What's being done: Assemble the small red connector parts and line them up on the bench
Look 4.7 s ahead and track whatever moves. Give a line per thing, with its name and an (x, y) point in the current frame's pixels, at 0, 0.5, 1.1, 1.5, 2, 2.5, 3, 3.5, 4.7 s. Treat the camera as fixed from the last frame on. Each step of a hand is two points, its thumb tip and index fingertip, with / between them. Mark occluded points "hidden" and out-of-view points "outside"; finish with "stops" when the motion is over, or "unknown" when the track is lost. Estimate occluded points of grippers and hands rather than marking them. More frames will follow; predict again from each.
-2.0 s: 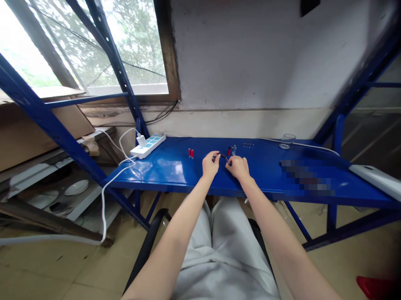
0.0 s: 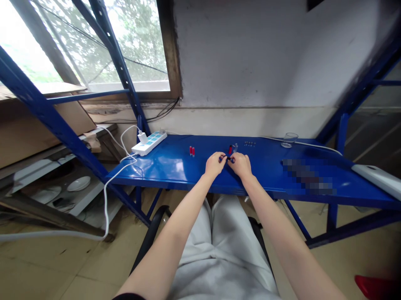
black connector sleeve: (222, 157) (227, 154) (200, 149) stops
red connector sleeve: (231, 150) (231, 150) (231, 150) (231, 150) (231, 150) (231, 150) (232, 150) hidden (218, 153)
clear connector insert: (232, 160) (230, 157) (199, 154) stops
left hand: (226, 158)/(226, 156) (227, 152)/(228, 151) (199, 147)/(200, 147) (198, 147)/(199, 148) (199, 147)/(200, 144) (228, 157)/(232, 143) (231, 154)/(233, 147) (229, 151)/(230, 150) (216, 154)/(214, 154)
right hand: (230, 160)/(231, 161) (229, 157)/(230, 158) (229, 156)/(230, 159) (229, 156)/(230, 160) (235, 154)/(233, 159) (249, 153)/(242, 152) (247, 153)/(241, 151) (237, 159)/(232, 157) (230, 156)/(230, 157)

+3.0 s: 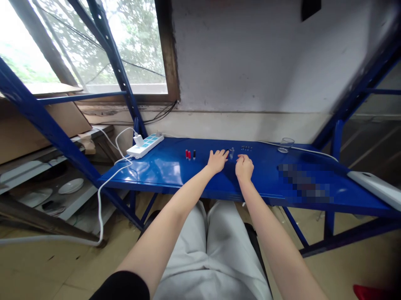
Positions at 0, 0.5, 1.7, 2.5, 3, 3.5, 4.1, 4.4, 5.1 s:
red connector sleeve: (227, 155) hidden (214, 158) (219, 159) (223, 161) (226, 159) (200, 155) stops
clear connector insert: (231, 156) (231, 156) (224, 155) (225, 159) (228, 161) (230, 160) (200, 159) stops
left hand: (227, 159)/(229, 151) (225, 156)/(226, 155) (211, 159)/(210, 159) (215, 161)/(216, 158) (219, 162)/(218, 161) (223, 158)/(225, 157) (199, 152)/(200, 153) stops
right hand: (243, 158)/(237, 156) (233, 164)/(228, 161) (225, 161)/(225, 161) (226, 159)/(226, 159) (229, 157)/(227, 158) (232, 157)/(230, 154) (231, 157)/(229, 154) (231, 157)/(229, 154) (235, 156)/(233, 156)

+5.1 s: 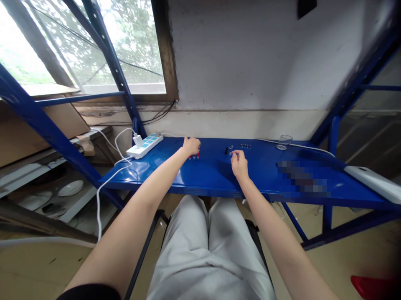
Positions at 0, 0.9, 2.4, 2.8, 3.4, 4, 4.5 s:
black connector sleeve: (226, 151) hidden (209, 158) (210, 157) (215, 158) (215, 158) (212, 154)
clear connector insert: (231, 152) (231, 152) (227, 155) (223, 155) (221, 157) (218, 158) hidden
left hand: (198, 151)/(198, 151) (226, 156)/(227, 143) (211, 158)/(210, 158) (211, 159)/(210, 158) (214, 158)/(213, 157) (214, 158)/(213, 156) (196, 153)/(200, 152)
right hand: (235, 154)/(232, 154) (248, 153)/(245, 153) (225, 156)/(227, 153) (230, 151)/(229, 153) (225, 153)/(226, 155) (219, 158)/(219, 159) (212, 158)/(212, 158)

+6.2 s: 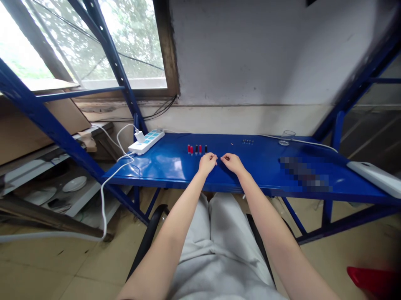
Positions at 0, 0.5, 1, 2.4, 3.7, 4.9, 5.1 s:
black connector sleeve: (206, 148) (206, 148) (206, 148) (211, 149) (220, 153) (217, 154) (216, 154)
clear connector insert: (206, 152) (206, 152) (206, 152) hidden (224, 154) stops
left hand: (215, 157)/(217, 161) (215, 157)/(217, 161) (216, 156)/(218, 160) (200, 148)/(199, 145) (217, 151)/(217, 153) (212, 148)/(214, 161) (211, 148)/(213, 159)
right hand: (222, 158)/(221, 161) (225, 156)/(223, 157) (264, 151)/(276, 144) (211, 153)/(210, 152) (227, 150)/(226, 158) (224, 152)/(224, 160) (224, 152)/(222, 158)

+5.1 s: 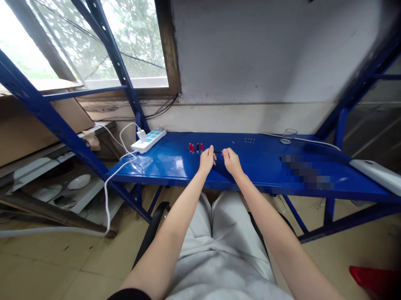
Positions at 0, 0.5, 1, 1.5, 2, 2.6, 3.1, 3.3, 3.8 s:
left hand: (213, 146)/(214, 157) (213, 147)/(215, 151) (211, 147)/(214, 152) (213, 148)/(216, 152) (212, 147)/(215, 151) (206, 146)/(210, 149) (217, 148)/(217, 152) stops
right hand: (225, 150)/(223, 156) (225, 150)/(223, 157) (222, 152)/(221, 154) (224, 151)/(222, 149) (224, 151)/(223, 148) (228, 149)/(225, 148) (220, 154)/(218, 153) (218, 155)/(218, 156) (215, 158)/(217, 160)

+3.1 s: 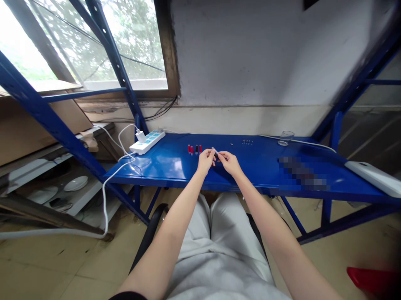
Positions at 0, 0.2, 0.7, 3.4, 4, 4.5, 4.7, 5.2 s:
red connector sleeve: (200, 148) (200, 148) (200, 148) (202, 148) (215, 153) (218, 151) (219, 151) (211, 150)
black connector sleeve: (216, 155) (215, 155) (216, 155) (226, 145) stops
clear connector insert: (214, 149) (215, 150) (220, 153) (231, 145) stops
left hand: (215, 149)/(216, 154) (214, 149)/(216, 153) (214, 154)/(215, 153) (191, 150)/(194, 154) (214, 150)/(213, 151) (217, 150)/(215, 151) (218, 150)/(216, 150) (208, 145)/(210, 153)
right hand: (218, 155)/(216, 155) (217, 156)/(216, 157) (214, 160)/(216, 161) (201, 153)/(202, 153) (218, 154)/(215, 153) (223, 147)/(221, 154) (225, 147)/(222, 154) (229, 146)/(226, 155)

